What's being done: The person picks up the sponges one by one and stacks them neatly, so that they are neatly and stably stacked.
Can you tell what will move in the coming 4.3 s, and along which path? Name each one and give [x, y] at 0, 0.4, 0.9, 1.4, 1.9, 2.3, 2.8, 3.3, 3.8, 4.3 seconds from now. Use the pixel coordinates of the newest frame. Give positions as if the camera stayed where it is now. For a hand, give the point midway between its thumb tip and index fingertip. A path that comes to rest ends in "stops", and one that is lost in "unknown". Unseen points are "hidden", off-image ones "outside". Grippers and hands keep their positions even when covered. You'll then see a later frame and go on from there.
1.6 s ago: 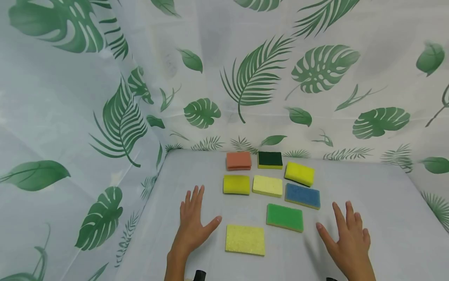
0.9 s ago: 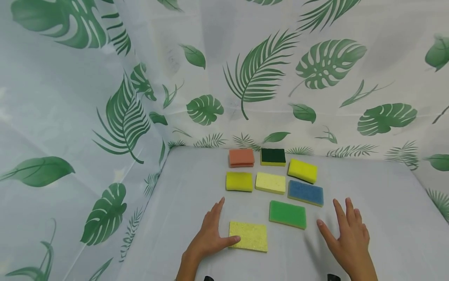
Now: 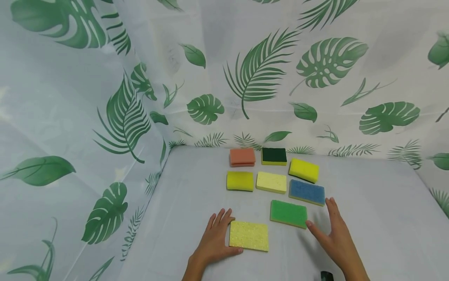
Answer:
green-topped sponge: [288, 214] [288, 214] [288, 214] [288, 214] [288, 214] [288, 213] [288, 213] [288, 213] [285, 215] [271, 218]
right hand: [324, 208] [317, 208] [312, 209] [309, 211] [306, 213] [305, 213] [305, 215] [305, 215] [301, 216] [288, 218]

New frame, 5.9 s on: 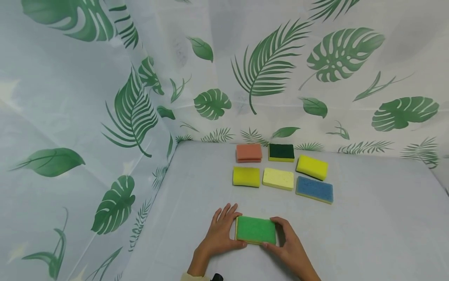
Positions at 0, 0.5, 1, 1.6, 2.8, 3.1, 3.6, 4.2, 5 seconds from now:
right hand: [273, 229] [272, 229] [272, 229] [273, 226] [324, 201] [334, 198] [336, 194] [335, 193] [329, 195]

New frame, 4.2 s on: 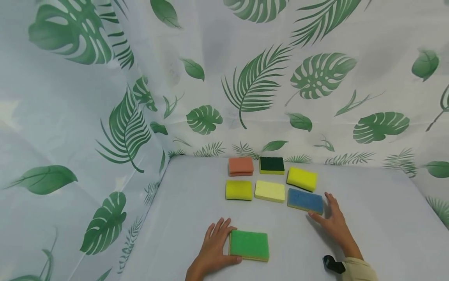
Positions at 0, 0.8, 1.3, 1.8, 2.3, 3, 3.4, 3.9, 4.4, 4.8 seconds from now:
blue-topped sponge: [305, 201] [305, 201] [306, 202] [306, 202] [310, 204] [310, 210] [302, 211] [295, 215] [282, 222] [271, 227]
right hand: [324, 202] [319, 205] [319, 204] [321, 204] [325, 203] [325, 208] [318, 210] [311, 214] [297, 222] [284, 226]

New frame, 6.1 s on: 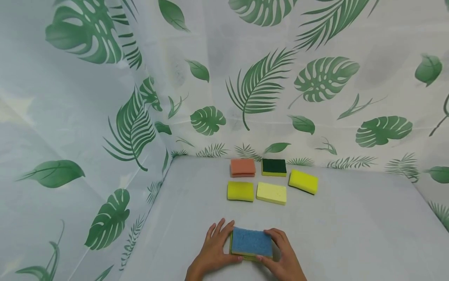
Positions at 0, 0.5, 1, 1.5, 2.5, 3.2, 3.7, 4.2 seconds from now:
right hand: [266, 242] [265, 242] [266, 242] [266, 243] [274, 226] [292, 214] [294, 208] [295, 203]

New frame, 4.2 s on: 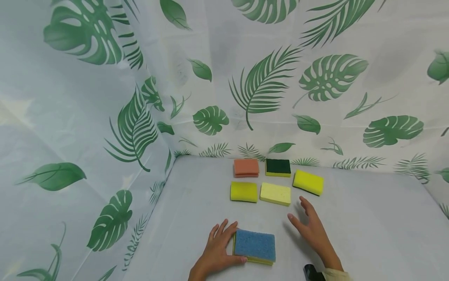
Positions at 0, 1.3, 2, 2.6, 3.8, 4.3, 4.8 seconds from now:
thick pale yellow sponge: [275, 194] [275, 194] [275, 194] [275, 193] [280, 196] [276, 204] [268, 220]
right hand: [300, 204] [294, 193] [292, 194] [291, 194] [296, 198] [293, 205] [285, 219]

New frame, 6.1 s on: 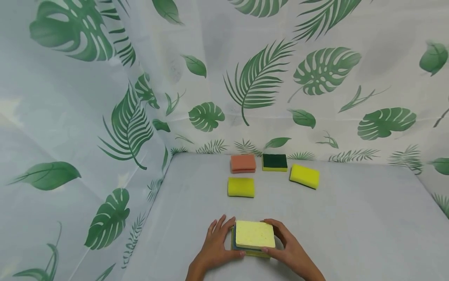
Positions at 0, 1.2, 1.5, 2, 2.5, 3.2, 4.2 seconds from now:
right hand: [267, 231] [268, 233] [267, 229] [277, 210] [280, 197] [267, 191] [259, 187]

